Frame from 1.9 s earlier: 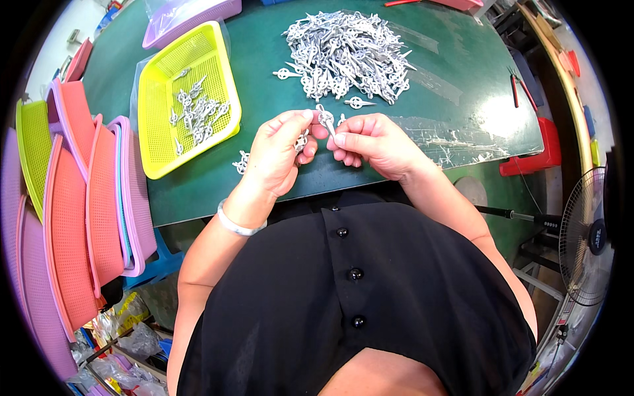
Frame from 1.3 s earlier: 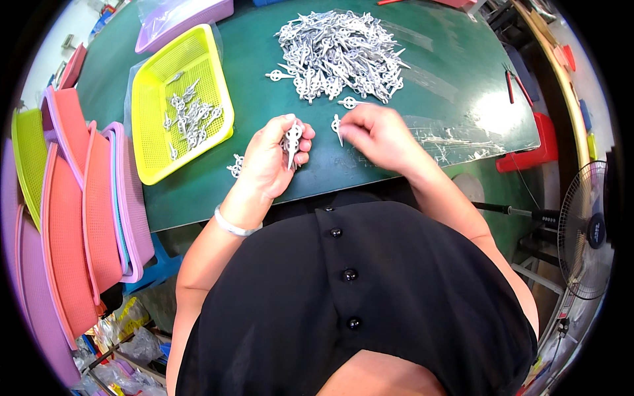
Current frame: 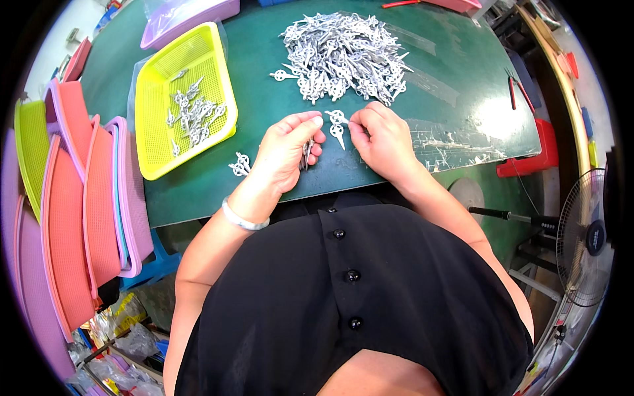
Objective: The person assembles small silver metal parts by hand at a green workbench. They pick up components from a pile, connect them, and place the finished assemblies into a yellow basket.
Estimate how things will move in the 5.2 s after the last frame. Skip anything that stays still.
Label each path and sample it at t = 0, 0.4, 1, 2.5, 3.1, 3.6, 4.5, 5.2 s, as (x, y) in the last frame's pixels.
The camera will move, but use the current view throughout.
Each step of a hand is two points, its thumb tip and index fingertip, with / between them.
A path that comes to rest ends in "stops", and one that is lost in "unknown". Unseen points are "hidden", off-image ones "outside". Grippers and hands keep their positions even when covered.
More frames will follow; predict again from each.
bunch of silver metal parts: (306, 152) (298, 150) (298, 152) (199, 121) hidden hidden hidden hidden
silver pointed metal part: (337, 131) (337, 131) (337, 131) (332, 132) (327, 151) (328, 139) (321, 134) (306, 134)
silver pointed metal part: (337, 117) (322, 123) (322, 127) (265, 155) hidden hidden hidden hidden
left hand: (318, 119)/(322, 118) (311, 113)/(318, 115) (308, 114)/(319, 116) (216, 96)/(215, 83) (312, 137)/(316, 124) (319, 139)/(324, 133) (312, 121)/(319, 127) (299, 121)/(315, 126)
right hand: (355, 126)/(359, 125) (339, 136)/(339, 138) (338, 137)/(331, 147) (348, 141)/(353, 139) (347, 151)/(353, 146) (346, 146)/(348, 145) (335, 148)/(329, 157) (346, 119)/(350, 118)

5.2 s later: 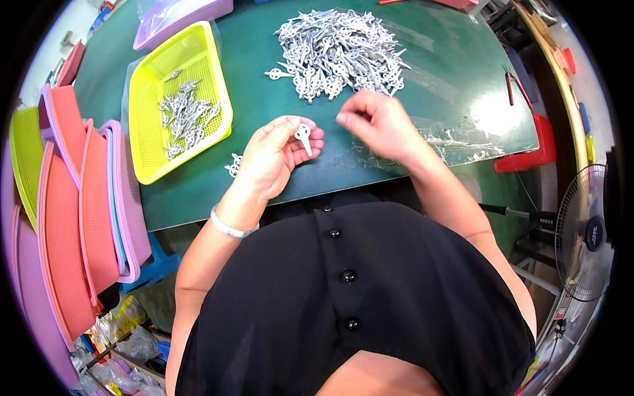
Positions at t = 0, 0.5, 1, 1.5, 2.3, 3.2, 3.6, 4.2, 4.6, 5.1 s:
silver pointed metal part: (303, 134) (294, 146) (302, 144) hidden hidden (295, 140) (300, 142) hidden hidden hidden
silver pointed metal part: hidden hidden (324, 109) (313, 120) (316, 124) (313, 117) (314, 127) (329, 121) (321, 124) (310, 129)
silver pointed metal part: hidden hidden hidden hidden hidden hidden hidden hidden (359, 96) (339, 112)
left hand: (296, 120)/(313, 125) (299, 124)/(303, 125) (310, 115)/(317, 122) (300, 115)/(308, 110) (304, 116)/(312, 111) (298, 113)/(313, 106) (299, 115)/(314, 113) (337, 133)/(327, 111) (326, 125)/(325, 117) (305, 110)/(319, 110)
right hand: (344, 118)/(347, 116) (344, 83)/(351, 82) (334, 110)/(333, 105) (334, 141)/(329, 141) (332, 138)/(326, 151) (330, 139)/(326, 149) (328, 145)/(329, 149) (375, 102)/(381, 102) (367, 114)/(372, 114) (348, 126)/(352, 129)

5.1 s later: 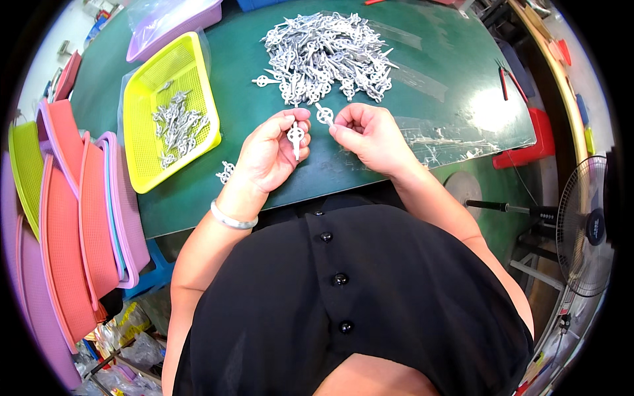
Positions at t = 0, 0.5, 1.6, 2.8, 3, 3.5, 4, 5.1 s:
silver pointed metal part: (324, 116) (317, 123) (293, 142) hidden hidden hidden hidden hidden
silver pointed metal part: hidden hidden hidden (304, 127) (304, 127) (305, 127) (296, 133) (289, 150)
silver pointed metal part: hidden hidden hidden (329, 108) (329, 108) (329, 108) (329, 108) (305, 131)
right hand: (333, 129)/(338, 133) (326, 136)/(331, 137) (343, 115)/(349, 113) (320, 137)/(315, 146) (322, 141)/(317, 152) (320, 143)/(318, 152) (347, 108)/(342, 101) (319, 143)/(315, 146)

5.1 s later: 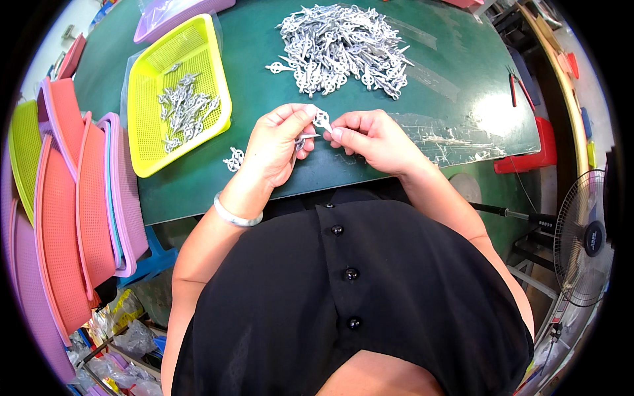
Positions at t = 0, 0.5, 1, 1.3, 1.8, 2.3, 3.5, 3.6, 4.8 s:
silver pointed metal part: hidden hidden hidden hidden (261, 151) (261, 151) (233, 177) (233, 176) (244, 177)
silver pointed metal part: (321, 120) (322, 119) (322, 120) (322, 122) (316, 126) (309, 126) (256, 156) (255, 156) (247, 176)
left hand: (310, 107)/(313, 115) (312, 111)/(318, 113) (318, 121)/(320, 119) (316, 123)/(319, 123) (254, 102)/(263, 98) (199, 95)/(195, 86) (231, 179)/(236, 176) (233, 178)/(237, 175) (250, 179)/(251, 169)
right hand: (333, 134)/(328, 136) (333, 135)/(328, 141) (331, 137)/(328, 144) (331, 140)/(328, 146) (327, 143)/(325, 149) (321, 142)/(319, 150) (283, 162)/(287, 161) (282, 163)/(286, 163) (267, 195)/(275, 191)

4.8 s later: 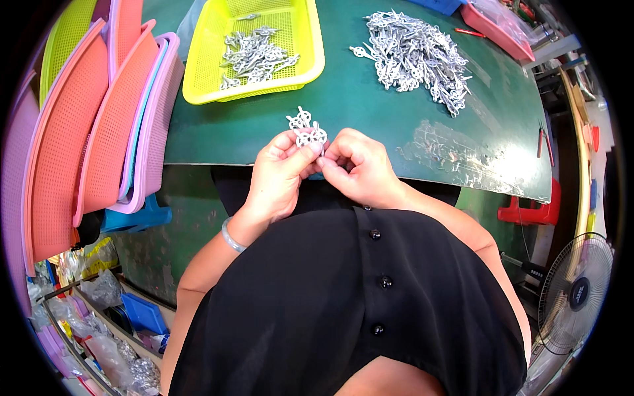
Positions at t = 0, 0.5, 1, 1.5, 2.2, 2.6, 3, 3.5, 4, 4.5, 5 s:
silver pointed metal part: (304, 140) (257, 147) (258, 149) (259, 150) (259, 150) (261, 146) (267, 142) (270, 142) (273, 143) (262, 149) hidden
silver pointed metal part: (317, 137) (271, 143) (272, 144) (273, 144) (273, 143) (274, 139) (282, 134) (282, 132) (281, 129) (271, 136) hidden
silver pointed metal part: (304, 117) (304, 117) (304, 117) (304, 117) (300, 125) (302, 120) (298, 127) (298, 130) (292, 124) (283, 134) (204, 262)
left hand: (314, 143)/(315, 133) (268, 149)/(269, 140) (269, 148)/(270, 143) (270, 149)/(272, 143) (271, 148)/(272, 143) (273, 143)/(274, 139) (281, 141)/(279, 133) (285, 140)/(282, 127) (288, 134)/(286, 123) (284, 143)/(279, 126) (217, 266)/(208, 244)
right hand: (325, 164)/(335, 162) (316, 140)/(325, 135) (318, 141)/(324, 139) (317, 151)/(325, 150) (317, 139)/(325, 139) (321, 137)/(329, 136) (319, 145)/(328, 144) (312, 147)/(322, 149) (305, 143)/(318, 145) (300, 141)/(309, 136) (193, 270)/(190, 261)

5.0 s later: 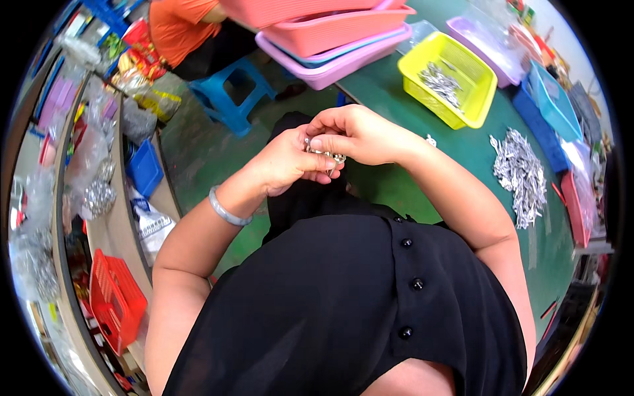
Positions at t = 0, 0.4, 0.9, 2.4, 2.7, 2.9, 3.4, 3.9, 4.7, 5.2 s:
silver pointed metal part: (323, 149) (249, 120) (214, 96) (257, 22) (253, 24) (253, 24) (256, 25) hidden hidden hidden
silver pointed metal part: (431, 141) (431, 141) (431, 141) (431, 141) (431, 141) (431, 141) (431, 141) (431, 141) (433, 144) (397, 117)
left hand: (335, 159)/(339, 143) (252, 126)/(258, 126) (216, 102)/(222, 104) (255, 24)/(259, 25) (252, 24)/(257, 24) (252, 23)/(257, 23) (257, 26)/(260, 26) (250, 25)/(253, 25) (297, 119)/(301, 121) (390, 107)/(399, 111)
right hand: (318, 142)/(315, 138) (239, 108)/(244, 114) (212, 88)/(215, 86) (418, 191)/(422, 194) (427, 195)/(427, 201) (426, 193)/(425, 199) (425, 185)/(424, 191) (418, 191)/(418, 188) (435, 160)/(439, 161) (402, 132)/(402, 137)

